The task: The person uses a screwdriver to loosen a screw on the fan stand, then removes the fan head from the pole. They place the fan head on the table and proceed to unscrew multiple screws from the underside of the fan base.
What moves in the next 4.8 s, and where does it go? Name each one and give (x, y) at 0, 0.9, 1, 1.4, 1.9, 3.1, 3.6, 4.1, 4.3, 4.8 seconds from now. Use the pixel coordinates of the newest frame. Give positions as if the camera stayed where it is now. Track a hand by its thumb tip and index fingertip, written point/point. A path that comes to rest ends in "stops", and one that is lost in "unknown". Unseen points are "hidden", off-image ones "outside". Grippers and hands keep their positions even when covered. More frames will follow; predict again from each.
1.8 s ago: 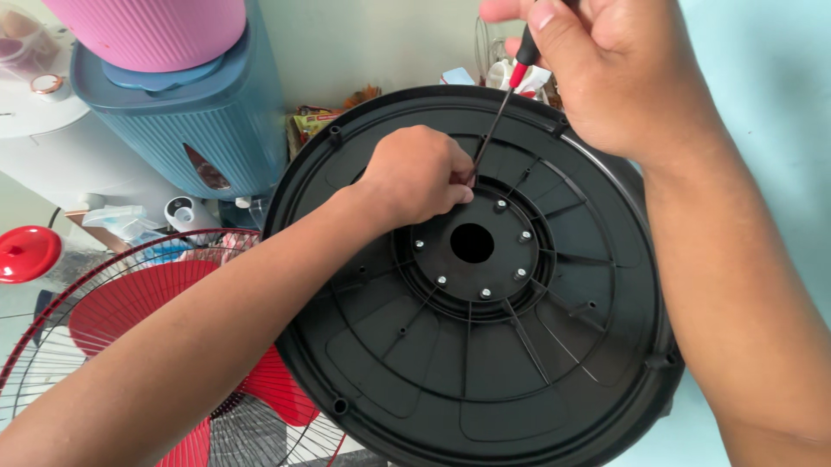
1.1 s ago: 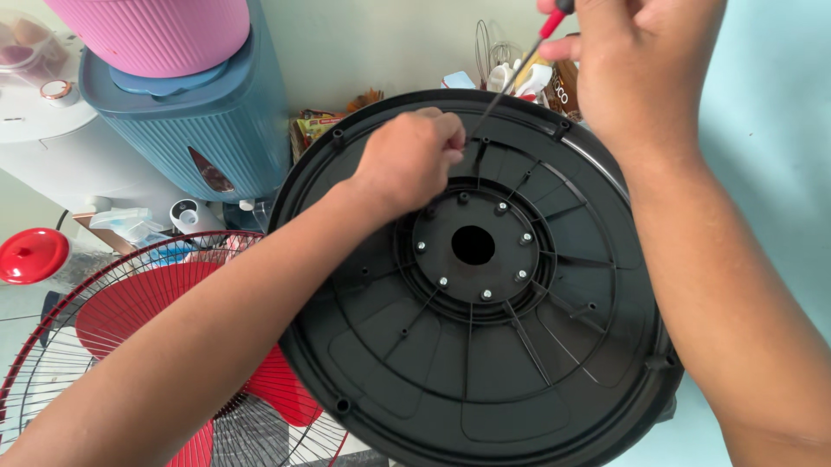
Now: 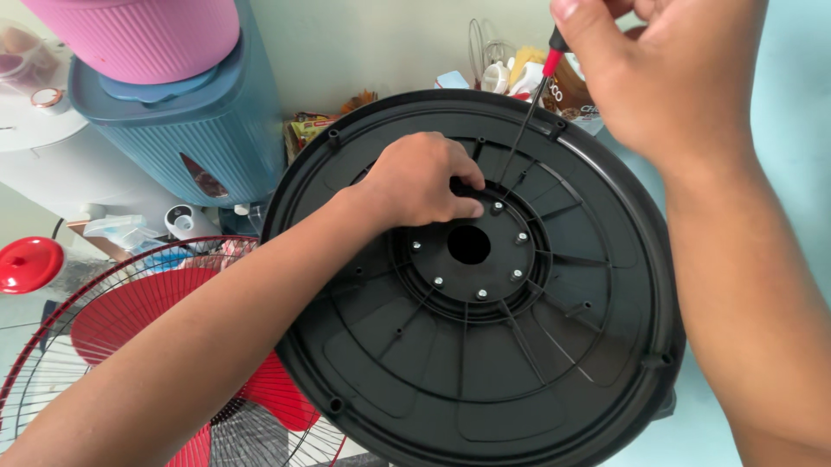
red and black screwdriver: (552, 62) (561, 86) (559, 88) (556, 87) (555, 84) (550, 88) (550, 85) (544, 82) (537, 83) (541, 78)
right hand: (575, 3)/(576, 12) (581, 28)/(585, 19) (579, 32)/(584, 23) (575, 28)/(582, 25) (570, 32)/(592, 8) outside/(587, 0) outside outside outside/(585, 6) outside

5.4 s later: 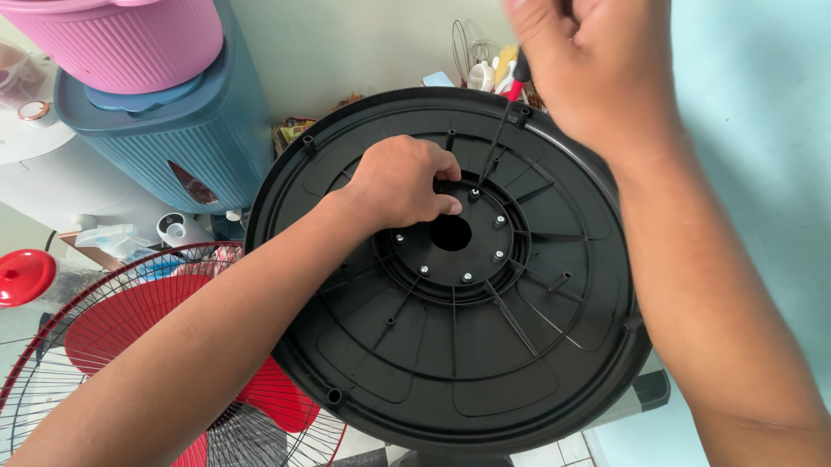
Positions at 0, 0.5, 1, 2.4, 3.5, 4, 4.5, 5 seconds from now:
red and black screwdriver: (515, 90) (513, 78) (519, 77) (524, 88) (532, 58) (505, 43) (480, 51) (553, 69)
small silver screw: (475, 192) (474, 192) (474, 191) (474, 191) (487, 183) (460, 163) (449, 155) (438, 147)
left hand: (453, 211)/(451, 179) (452, 211)/(451, 179) (452, 212)/(450, 179) (453, 211)/(452, 179) (451, 212)/(450, 180) (454, 214)/(445, 161) (452, 217)/(406, 141) (451, 219)/(465, 183)
right hand: outside/(552, 31) outside/(542, 3) outside (512, 8)/(525, 11) outside outside outside outside

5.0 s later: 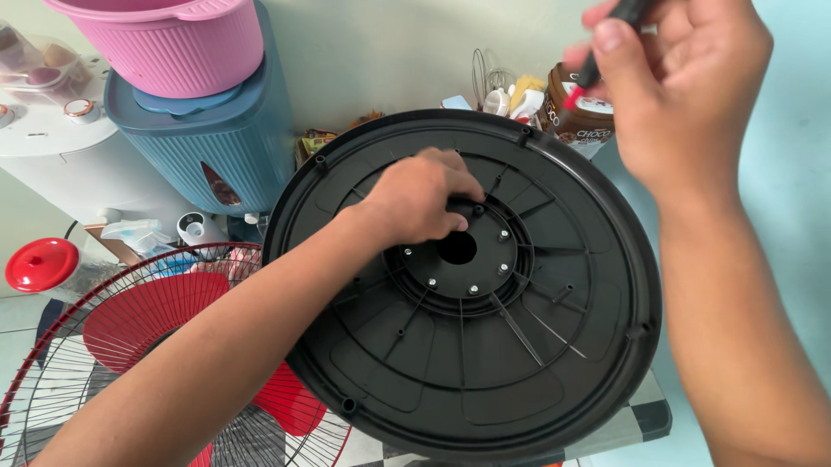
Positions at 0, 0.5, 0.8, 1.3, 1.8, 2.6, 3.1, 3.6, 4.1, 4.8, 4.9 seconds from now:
red and black screwdriver: (574, 97) (581, 118) (577, 122) (572, 127) (559, 126) (558, 125) (558, 125) (561, 119) (565, 122) (560, 123) (558, 124)
left hand: (461, 230)/(477, 196) (481, 248)/(495, 222) (483, 250)/(496, 226) (484, 251)/(498, 226) (485, 253)/(499, 229) (482, 254)/(497, 229) stops
right hand: (604, 28)/(621, 2) (605, 54)/(633, 28) (597, 57)/(621, 30) (591, 63)/(610, 33) (579, 55)/(617, 29) (582, 54)/(604, 31) (587, 43)/(606, 22) (589, 46)/(618, 20) (601, 40)/(629, 4) (555, 58)/(607, 20) (549, 62)/(607, 24)

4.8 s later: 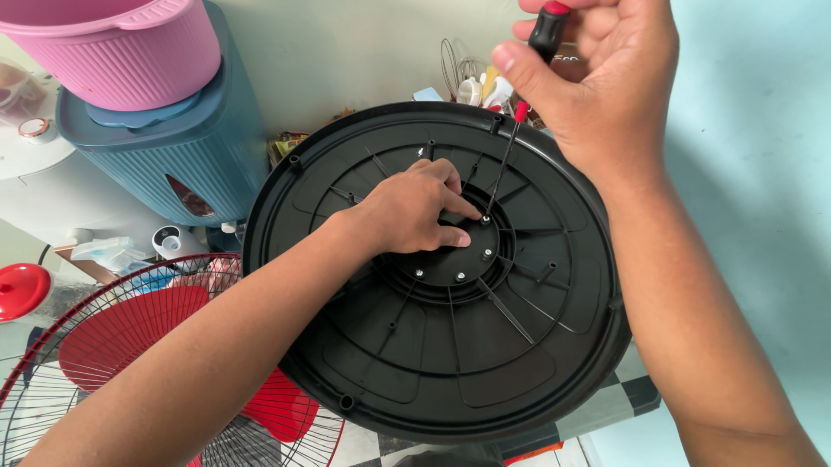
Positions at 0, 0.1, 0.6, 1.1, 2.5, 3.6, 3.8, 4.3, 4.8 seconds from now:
red and black screwdriver: (522, 112) (521, 113) (521, 112) (527, 106) (518, 102) (580, 69) (626, 157) (613, 173) (607, 169)
left hand: (462, 246)/(474, 220) (462, 245)/(473, 220) (461, 245)/(472, 220) (462, 245)/(472, 219) (461, 242)/(470, 217) (458, 239)/(450, 185) (462, 246)/(426, 170) (455, 244)/(422, 178) (404, 202)/(393, 164)
right hand: (511, 45)/(558, 2) (506, 50)/(560, 7) (527, 44)/(554, 16) (560, 29)/(561, 32) (523, 28)/(557, 35) (555, 43)/(543, 67) (494, 160)/(491, 149) (493, 227)/(500, 212) (494, 209)/(497, 203)

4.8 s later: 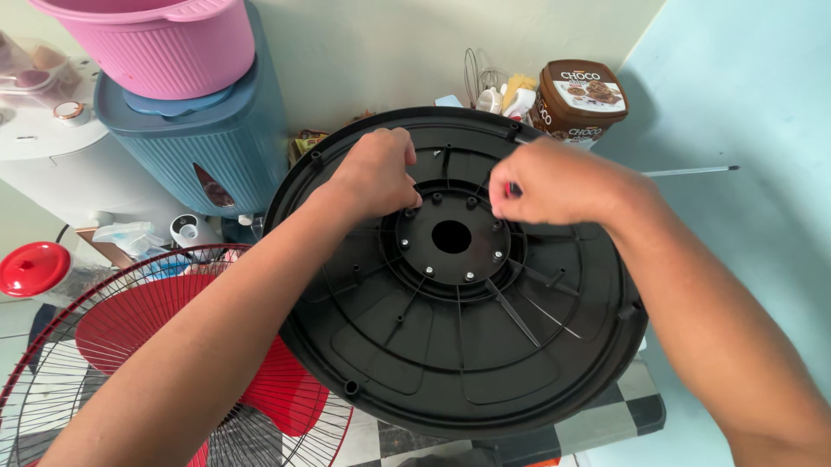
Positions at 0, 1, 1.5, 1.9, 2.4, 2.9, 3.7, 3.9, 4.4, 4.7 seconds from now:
red and black screwdriver: (613, 178) (533, 89) (468, 156) (472, 128) (464, 144) (462, 147) (446, 136) (440, 133) (445, 141) (441, 145)
round black fan base: (454, 259) (459, 266) (460, 251) (463, 247) (465, 242) (470, 246) (466, 244) (468, 245) stops
left hand: (414, 202)/(405, 164) (422, 207)/(403, 190) (405, 203)/(411, 184) (400, 241)/(410, 190) (408, 248)/(410, 191) (411, 251)/(415, 192) (418, 248)/(418, 200) (419, 250)/(422, 206) stops
right hand: (502, 212)/(505, 207) (495, 66)/(477, 46) (473, 89)/(493, 66) (478, 90)/(510, 45) (463, 103)/(493, 53) (458, 106)/(485, 53) (453, 46)/(477, 30) (447, 40)/(457, 21) (447, 63)/(462, 31) (450, 57)/(454, 30)

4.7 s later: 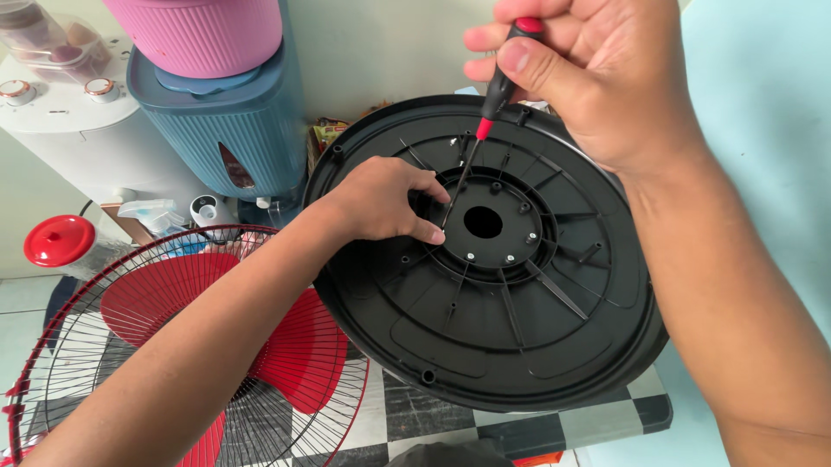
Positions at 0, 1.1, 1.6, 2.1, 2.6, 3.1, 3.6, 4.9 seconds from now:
red and black screwdriver: (483, 128) (484, 132) (492, 130) (490, 129) (486, 130) (494, 129) (506, 124) (516, 109)
left hand: (436, 243)/(441, 199) (442, 244)/(448, 200) (445, 245)/(450, 200) (443, 244)/(448, 200) (440, 241)/(450, 201) (443, 239)/(455, 206) (442, 235)/(454, 215) (440, 234)/(452, 215)
right hand: (501, 38)/(507, 11) (497, 42)/(505, 18) (502, 15)/(493, 12) (478, 51)/(494, 47) (493, 45)/(496, 41) (498, 50)/(477, 29) (484, 49)/(499, 24) (538, 36)/(507, 22)

